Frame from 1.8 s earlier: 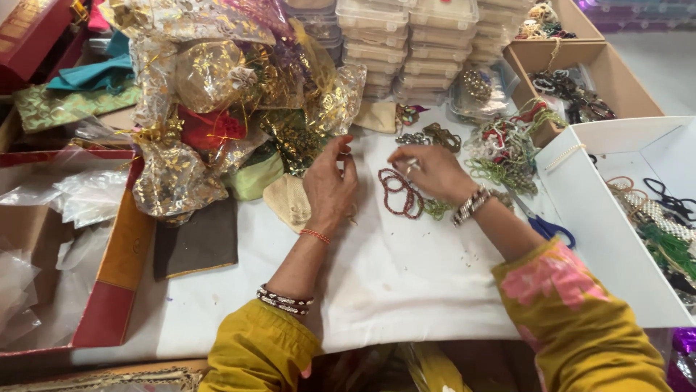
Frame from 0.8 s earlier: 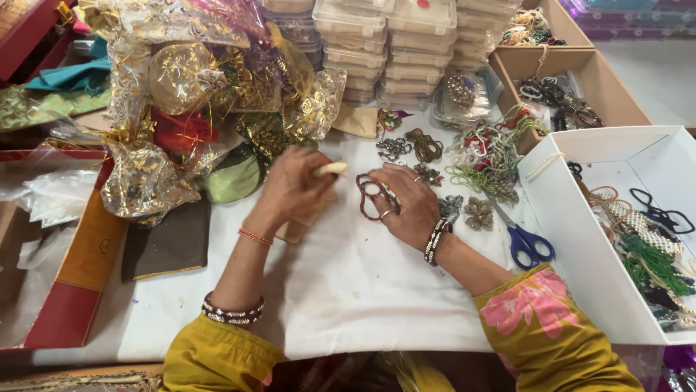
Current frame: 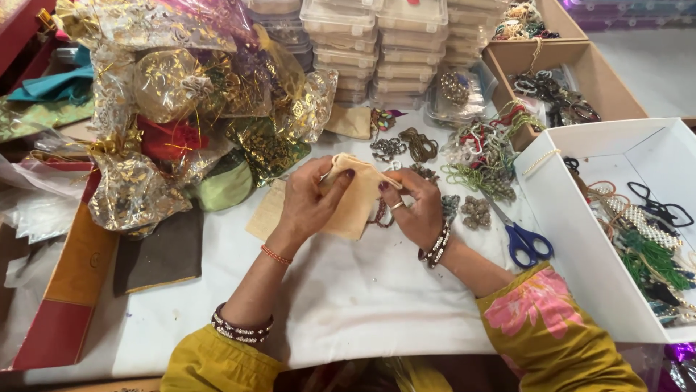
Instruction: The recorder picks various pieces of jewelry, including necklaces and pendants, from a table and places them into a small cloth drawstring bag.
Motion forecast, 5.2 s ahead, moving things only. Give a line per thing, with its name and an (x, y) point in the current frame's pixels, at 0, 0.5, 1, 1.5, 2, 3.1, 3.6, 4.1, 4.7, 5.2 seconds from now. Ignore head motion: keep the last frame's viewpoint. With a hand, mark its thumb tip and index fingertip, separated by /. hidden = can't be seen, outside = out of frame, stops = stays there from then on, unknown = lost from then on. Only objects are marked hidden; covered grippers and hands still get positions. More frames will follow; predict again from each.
beige cloth drawstring pouch: (352, 198) (345, 164) (354, 162) (346, 161) (347, 162) (350, 163) (354, 162) (349, 162) stops
olive-brown bead necklace: (419, 144) (419, 144) (419, 144) (419, 144) (416, 143) (358, 183) (356, 176) (372, 180) (363, 180) hidden
left hand: (349, 175)/(348, 164) (362, 179)/(353, 178) (365, 186)/(364, 189) (347, 175)/(342, 171) (341, 179)/(335, 155) (365, 199)/(365, 181) (357, 196)/(355, 170) (363, 203)/(362, 171) (358, 194)/(355, 161) (339, 184)/(342, 155)
right hand: (382, 189)/(381, 176) (380, 194)/(376, 185) (370, 198)/(373, 182) (388, 178)/(384, 169) (426, 154)/(424, 134) (364, 190)/(366, 176) (365, 187)/(365, 172) (367, 190)/(385, 178) (372, 189)/(377, 165) (381, 173)/(382, 162)

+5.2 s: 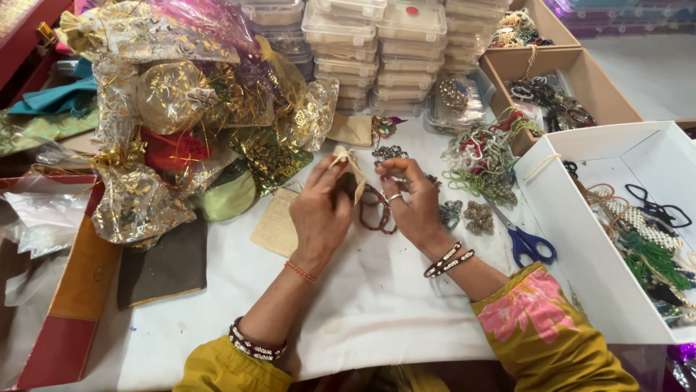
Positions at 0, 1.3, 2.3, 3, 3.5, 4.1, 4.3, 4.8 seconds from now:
beige cloth drawstring pouch: (350, 172) (370, 193) (370, 190) (357, 196) (356, 183) (369, 198) (367, 202) (400, 153)
left hand: (340, 190)/(344, 162) (345, 171)/(355, 168) (363, 190)/(364, 172) (336, 181)/(340, 181) (323, 172)/(336, 177) (357, 186)/(361, 179) (358, 189)/(360, 180) (339, 180)/(341, 164)
right hand: (381, 179)/(383, 168) (392, 166)/(382, 165) (382, 179)/(379, 163) (388, 196)/(375, 183) (369, 191)/(370, 176) (373, 195)/(370, 171) (369, 202)/(366, 180) (411, 153)/(406, 148)

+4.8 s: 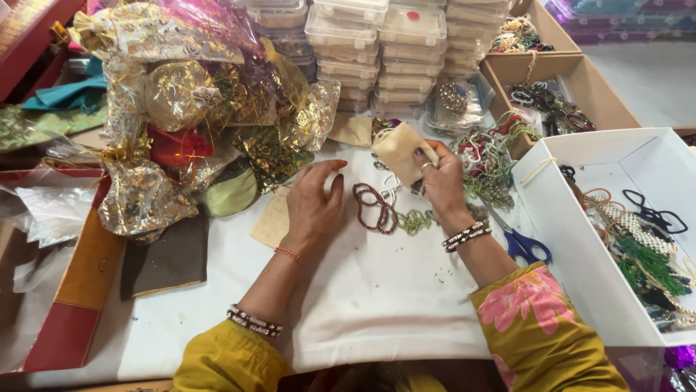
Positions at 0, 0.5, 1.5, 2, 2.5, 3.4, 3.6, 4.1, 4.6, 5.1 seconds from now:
beige cloth drawstring pouch: (401, 152) (412, 157) (362, 126) (363, 129) (363, 129) (362, 135) (362, 134) (363, 124) (360, 123) (365, 127)
multicolored bead necklace: (383, 127) (383, 127) hidden hidden (395, 148) hidden hidden hidden hidden hidden
sheer gold-patterned organza pouch: (313, 115) (309, 103) (333, 114) stops
left hand: (342, 179)/(344, 164) (326, 160)/(311, 130) (341, 160)/(339, 149) (352, 168)/(346, 144) (350, 167)/(345, 147) (351, 171)/(343, 139) stops
right hand: (412, 153)/(408, 149) (427, 156)/(422, 150) (369, 112)/(374, 103) (401, 140)/(386, 118) (403, 159)/(405, 148) (372, 136)/(365, 117) (373, 139)/(377, 121) (374, 152)/(367, 123) (372, 140)/(369, 124) (369, 149)/(378, 119)

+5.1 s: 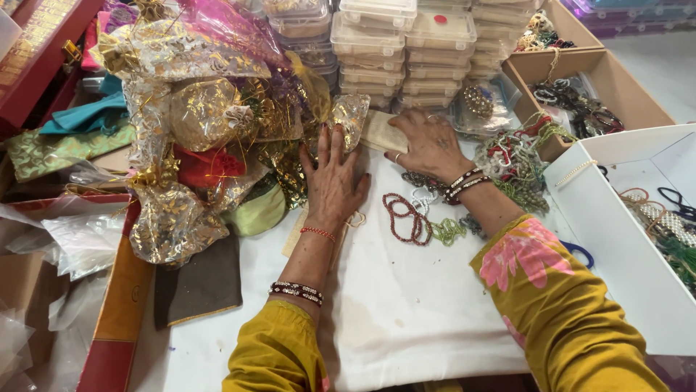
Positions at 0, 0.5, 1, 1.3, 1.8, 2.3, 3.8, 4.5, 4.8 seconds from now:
multicolored bead necklace: hidden hidden hidden hidden (444, 184) (437, 186) (412, 199) (424, 198) (424, 200)
sheer gold-patterned organza pouch: (348, 120) (348, 120) (347, 120) (350, 118) (352, 119) (344, 133) stops
left hand: (366, 180)/(355, 150) (366, 179)/(356, 150) (372, 179)/(364, 151) (374, 182)/(366, 161) (370, 181)/(364, 156) (383, 173)/(393, 150) (405, 183)/(409, 197) (418, 182)/(425, 190) (416, 195)/(412, 203)
right hand: (386, 155)/(395, 124) (401, 139)/(374, 121) (416, 139)/(420, 119) (423, 167)/(421, 139) (455, 181)/(443, 169) (451, 187)/(437, 170) (442, 185)/(438, 165) (434, 187)/(445, 181) (435, 187)/(448, 179)

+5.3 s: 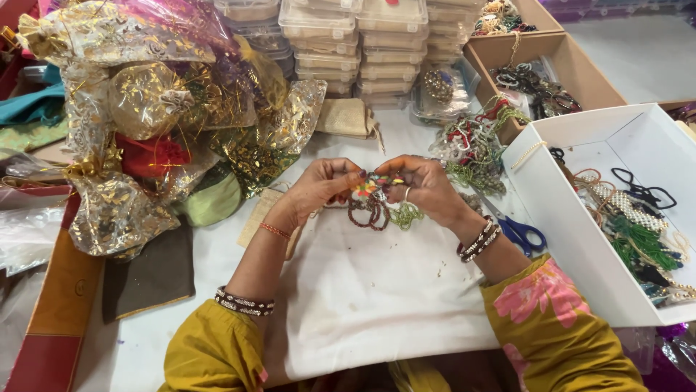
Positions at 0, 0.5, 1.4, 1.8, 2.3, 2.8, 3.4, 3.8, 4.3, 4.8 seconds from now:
multicolored bead necklace: (369, 186) (374, 180) (382, 183) (375, 178) (377, 176) (376, 176) (373, 219) (364, 207) (375, 186) (372, 176)
left hand: (362, 176)/(360, 182) (361, 179)/(363, 183) (375, 197)/(378, 194) (365, 184)/(371, 185) (364, 184)/(368, 186) (363, 180)/(368, 183) (375, 210)/(379, 219) (369, 200)/(372, 205) (346, 209)/(357, 199) (332, 193)/(337, 189)
right hand: (386, 196)/(379, 173) (391, 189)/(379, 166) (398, 178)/(391, 162) (393, 184)/(385, 167) (419, 156)/(419, 145) (452, 125)/(449, 138) (407, 167)/(409, 167) (385, 198)/(386, 204) (411, 165)/(406, 174) (415, 158)/(410, 166)

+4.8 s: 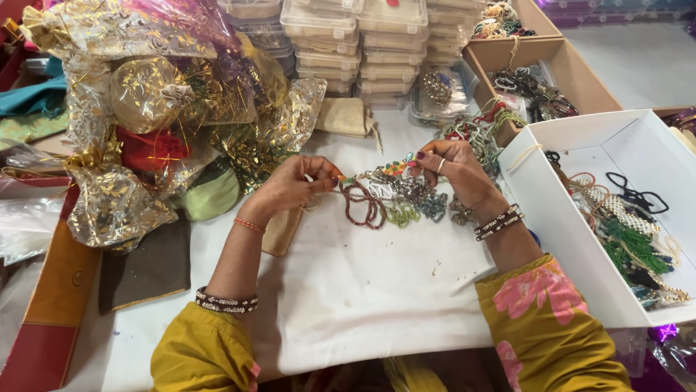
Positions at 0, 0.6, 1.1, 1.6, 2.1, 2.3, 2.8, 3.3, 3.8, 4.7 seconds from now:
multicolored bead necklace: (376, 173) (367, 176) (369, 190) (378, 192) (382, 189) (384, 192) (378, 180) (371, 174) (399, 159) (390, 167)
left hand: (336, 189)/(341, 186) (327, 172)/(325, 183) (343, 186)/(341, 172) (372, 194)/(375, 196) (372, 191)/(375, 194) (378, 199)/(383, 200) (368, 184)/(372, 190) (369, 162)/(380, 157) (385, 182)/(393, 174) (387, 176)/(379, 154)
right hand: (420, 156)/(414, 164) (411, 166)/(413, 178) (394, 179)/(396, 188) (396, 180)/(394, 181) (402, 171)/(397, 173) (400, 174)/(395, 174) (408, 167)/(401, 157) (388, 174)/(383, 169) (409, 154)/(405, 158) (400, 167)/(399, 155)

